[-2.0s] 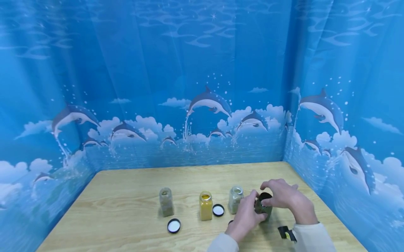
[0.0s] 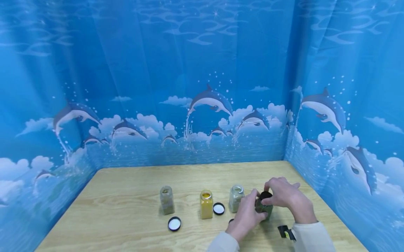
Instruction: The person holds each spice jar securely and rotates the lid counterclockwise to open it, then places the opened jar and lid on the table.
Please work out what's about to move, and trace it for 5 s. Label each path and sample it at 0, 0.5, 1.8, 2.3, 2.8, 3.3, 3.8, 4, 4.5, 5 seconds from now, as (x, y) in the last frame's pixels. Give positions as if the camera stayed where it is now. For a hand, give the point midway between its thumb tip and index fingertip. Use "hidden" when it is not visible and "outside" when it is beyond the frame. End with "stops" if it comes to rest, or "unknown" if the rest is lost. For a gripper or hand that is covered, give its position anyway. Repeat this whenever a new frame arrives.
black jar lid with white lining: (266, 197) (266, 197) (266, 196) (266, 197) (266, 197) (266, 197) (266, 196) (266, 196) (271, 192) (280, 190)
right hand: (264, 199) (263, 199) (264, 200) (262, 197) (264, 201) (262, 198) (263, 199) (263, 199) (265, 194) (275, 196)

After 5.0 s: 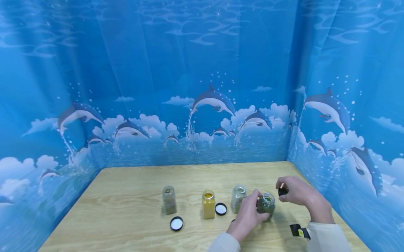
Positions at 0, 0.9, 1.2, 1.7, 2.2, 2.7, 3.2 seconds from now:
black jar lid with white lining: (283, 190) (278, 208) (279, 209) (281, 212) stops
left hand: (267, 207) (267, 207) (267, 207) (267, 207) (268, 206) (265, 202) (253, 192)
right hand: (277, 196) (281, 209) (281, 210) (282, 213) (282, 214) (280, 206) (278, 188)

